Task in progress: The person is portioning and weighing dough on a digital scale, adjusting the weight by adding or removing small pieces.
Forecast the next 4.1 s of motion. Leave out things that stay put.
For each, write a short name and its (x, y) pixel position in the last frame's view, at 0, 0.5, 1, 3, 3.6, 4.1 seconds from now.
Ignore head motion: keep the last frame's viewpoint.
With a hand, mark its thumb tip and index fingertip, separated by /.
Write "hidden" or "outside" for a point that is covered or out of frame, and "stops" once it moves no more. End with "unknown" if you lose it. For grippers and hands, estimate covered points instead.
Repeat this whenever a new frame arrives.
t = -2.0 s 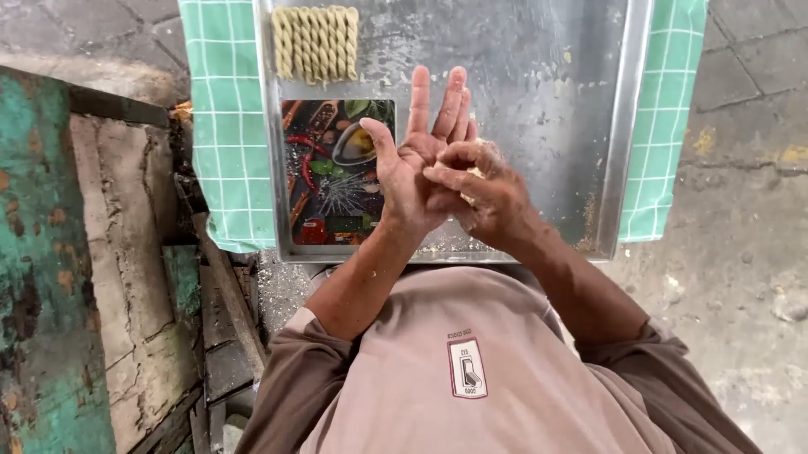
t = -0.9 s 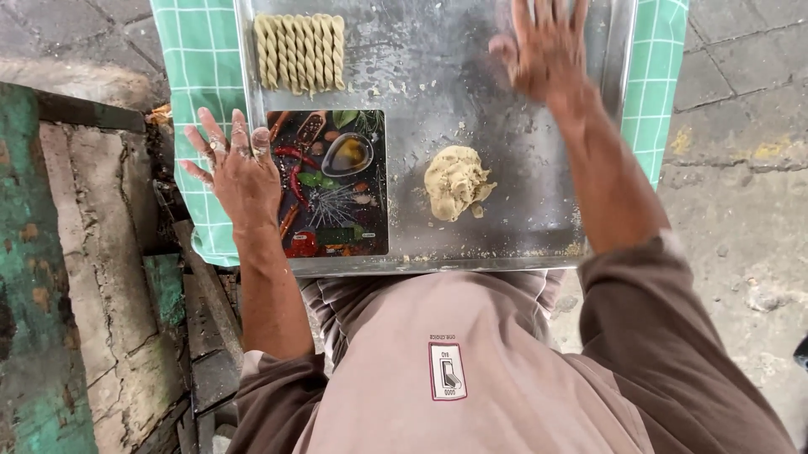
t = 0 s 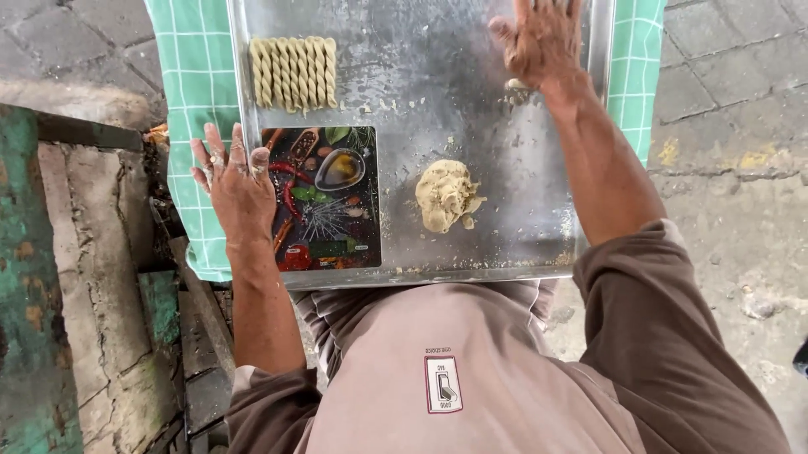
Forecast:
small dough piece shaped into a twist: (530, 84) (523, 173) hidden (521, 92) hidden hidden
right hand: (489, 24)/outside (490, 209)/(506, 168) unknown

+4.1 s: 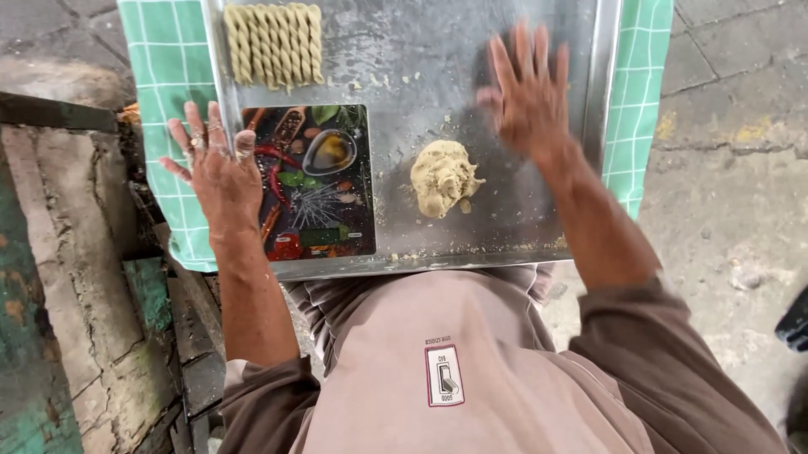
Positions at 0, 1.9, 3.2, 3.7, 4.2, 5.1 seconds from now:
small dough piece shaped into a twist: hidden (520, 80) (521, 58) hidden hidden (528, 84)
right hand: (483, 81)/(497, 32) (454, 59)/(462, 5) (477, 13)/(493, 4) (473, 101)/(488, 46) unknown

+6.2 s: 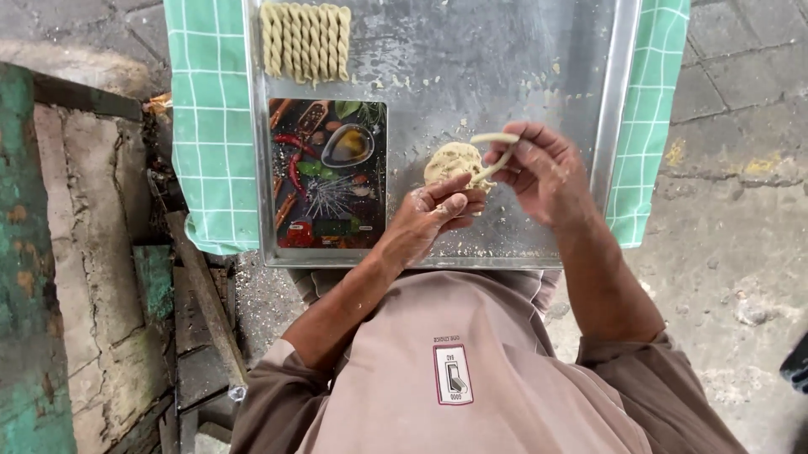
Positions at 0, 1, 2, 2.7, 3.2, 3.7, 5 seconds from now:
small dough piece shaped into a twist: (499, 154) (466, 174) (454, 187) (446, 194) (444, 195) (439, 198) (435, 201)
left hand: (463, 200)/(467, 175) (441, 196)/(454, 177) (432, 194)/(436, 186) (425, 197)/(427, 183) (426, 198)/(425, 185) (413, 195)/(413, 191) (411, 197)/(411, 195)
right hand: (517, 145)/(508, 132) (456, 177)/(460, 165) (458, 199)/(455, 196) (452, 209)/(449, 190) (453, 205)/(451, 197) (446, 210)/(450, 193) (453, 205)/(452, 195)

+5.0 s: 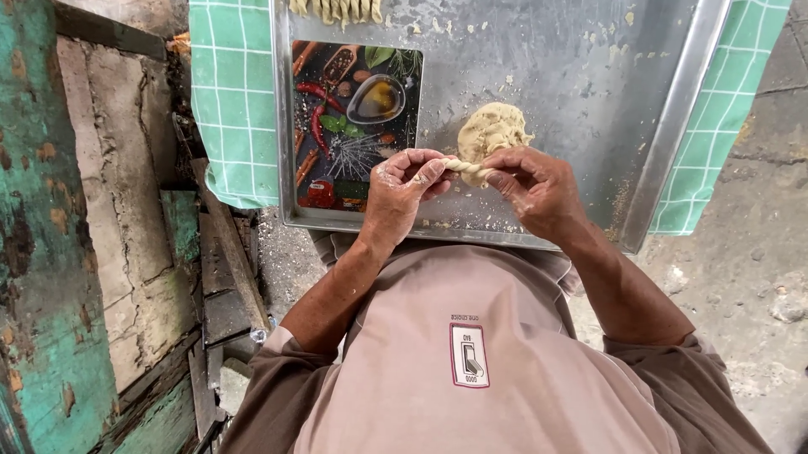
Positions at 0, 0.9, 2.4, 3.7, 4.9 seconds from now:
small dough piece shaped into a twist: (466, 166) (469, 125) (447, 67) outside outside
left hand: (441, 162)/(441, 159) (432, 140)/(431, 133) (423, 97)/(420, 83) (374, 20)/(379, 13) (350, 36)/(354, 21)
right hand: (487, 174)/(487, 163) (497, 106)/(494, 104) (479, 34)/(481, 49) outside (427, 11)/(382, 8)

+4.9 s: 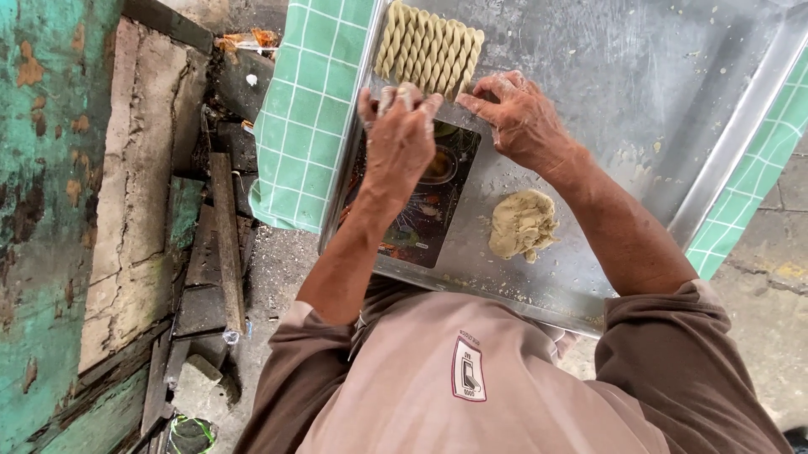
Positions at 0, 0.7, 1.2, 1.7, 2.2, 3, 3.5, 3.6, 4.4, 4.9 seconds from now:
left hand: (429, 113)/(434, 101) (393, 161)/(404, 130) (422, 174)/(440, 160) (404, 180)/(424, 160) (420, 184)/(439, 167) (511, 243)/(517, 226) (503, 242)/(510, 232) (506, 243)/(513, 232) (495, 237)/(502, 228) (543, 253)/(549, 238)
right hand: (499, 108)/(462, 97) (493, 132)/(473, 112) (504, 127)/(481, 113) (498, 115)/(461, 100) (509, 133)/(464, 110) (535, 235)/(539, 225) (545, 230)/(539, 220) (541, 237)/(539, 220) (552, 223)/(552, 218) (559, 238)/(558, 216)

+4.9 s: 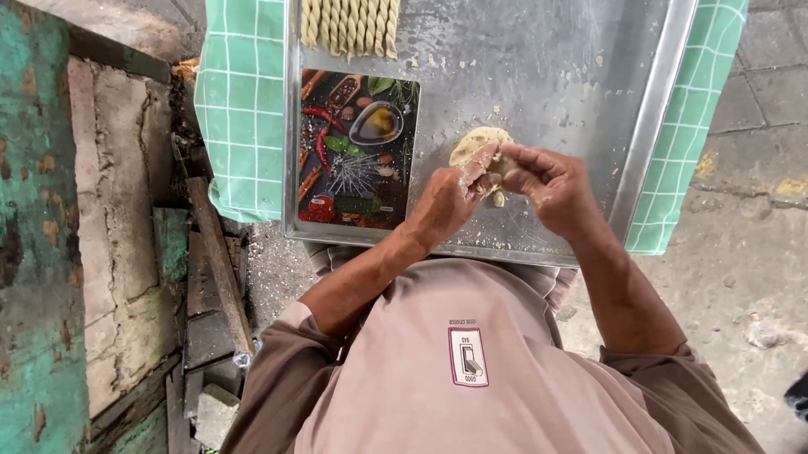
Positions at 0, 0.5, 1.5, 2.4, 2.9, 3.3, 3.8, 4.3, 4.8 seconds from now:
small rough dough piece: (500, 165) (498, 180) (499, 184) (501, 192) (504, 219) (510, 195) (506, 183) (484, 174) (496, 182)
left hand: (495, 185)/(500, 171) (493, 173)/(497, 178) (494, 173)/(500, 160) (491, 184)/(493, 180) (500, 214)/(500, 222) (505, 194)/(499, 186) (496, 180)/(498, 166) (474, 176)/(480, 163) (489, 183)/(491, 181)
right hand: (509, 168)/(505, 147) (509, 167)/(513, 156) (497, 186)/(494, 197) (502, 195)/(505, 182) (504, 227)/(511, 218) (520, 211)/(511, 182) (513, 179)/(516, 170) (490, 180)/(494, 166) (497, 187)/(503, 171)

